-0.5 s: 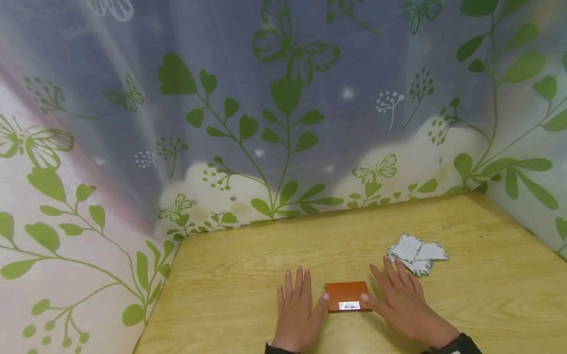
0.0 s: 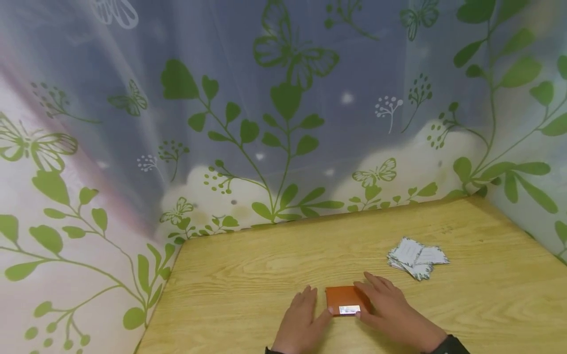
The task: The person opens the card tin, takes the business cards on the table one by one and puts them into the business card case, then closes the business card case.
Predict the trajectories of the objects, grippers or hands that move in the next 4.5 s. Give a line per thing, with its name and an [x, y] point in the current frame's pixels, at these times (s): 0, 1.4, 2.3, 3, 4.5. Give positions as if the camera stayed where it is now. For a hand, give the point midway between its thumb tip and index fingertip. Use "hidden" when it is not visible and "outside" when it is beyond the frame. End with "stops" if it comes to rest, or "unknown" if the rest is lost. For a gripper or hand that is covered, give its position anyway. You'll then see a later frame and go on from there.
right hand: [350, 293] [349, 298] [349, 298] [349, 295] [346, 273]

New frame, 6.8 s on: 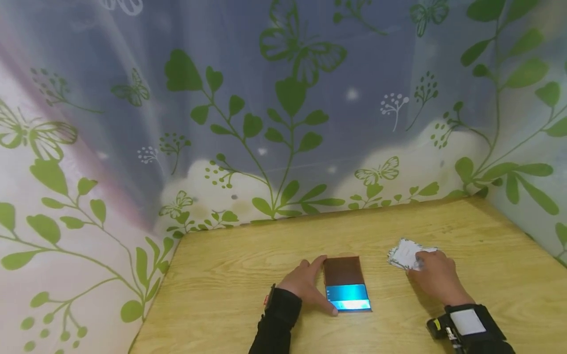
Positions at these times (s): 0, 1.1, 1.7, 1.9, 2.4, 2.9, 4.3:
white floral business card: [408, 253] [378, 243] [374, 258] [369, 258] [351, 270] [348, 275] [346, 279]
right hand: [407, 259] [389, 241] [375, 242] [370, 241] [351, 260] [346, 264] [341, 269]

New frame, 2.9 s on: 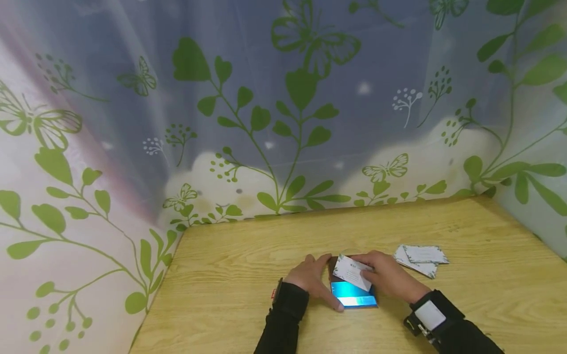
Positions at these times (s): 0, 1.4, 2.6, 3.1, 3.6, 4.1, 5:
white floral business card: [354, 272] [352, 277] [352, 281] [352, 284] stops
right hand: [352, 261] [347, 266] [348, 272] [348, 275] [349, 278] stops

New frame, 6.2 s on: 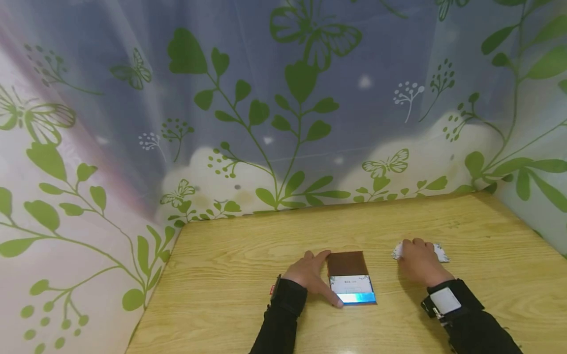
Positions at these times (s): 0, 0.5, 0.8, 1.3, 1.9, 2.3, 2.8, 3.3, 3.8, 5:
white floral business card: hidden hidden hidden hidden [394, 241] [385, 246] [368, 253] [355, 268] [355, 267] [351, 279]
right hand: [397, 251] [399, 257] [394, 258] [395, 244] [393, 229] [381, 232] [368, 246] [355, 260] [355, 259] [351, 268]

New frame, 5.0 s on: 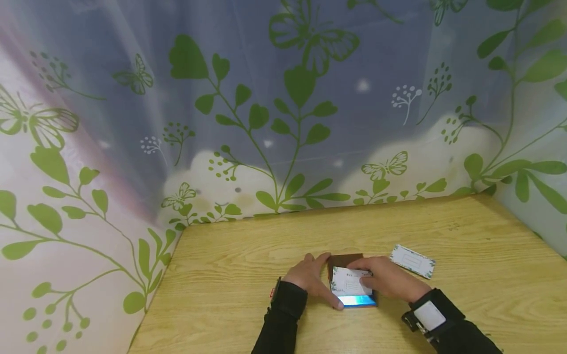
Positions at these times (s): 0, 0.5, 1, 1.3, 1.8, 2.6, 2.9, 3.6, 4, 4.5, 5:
white floral business card: [413, 262] [413, 262] [413, 262] [413, 262] [413, 262] [413, 262] [413, 262] [413, 262] [432, 265] [437, 267] [438, 267]
right hand: [351, 270] [351, 274] [352, 276] [353, 275] [352, 278] [353, 281] [353, 281] [374, 258] [385, 261] [382, 261] [385, 266]

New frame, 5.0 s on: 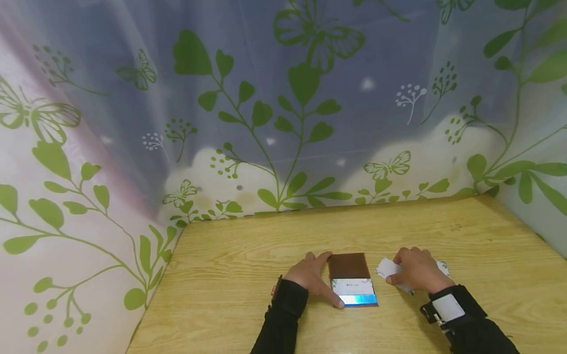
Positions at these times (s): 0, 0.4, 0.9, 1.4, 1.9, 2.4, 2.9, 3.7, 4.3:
white floral business card: [441, 267] [443, 268] [409, 259] [406, 258] [404, 257] [401, 255] [400, 259] [390, 262] [370, 261]
right hand: [386, 266] [387, 264] [400, 257] [401, 256] [403, 261] [402, 257] [394, 250] [383, 250] [368, 256]

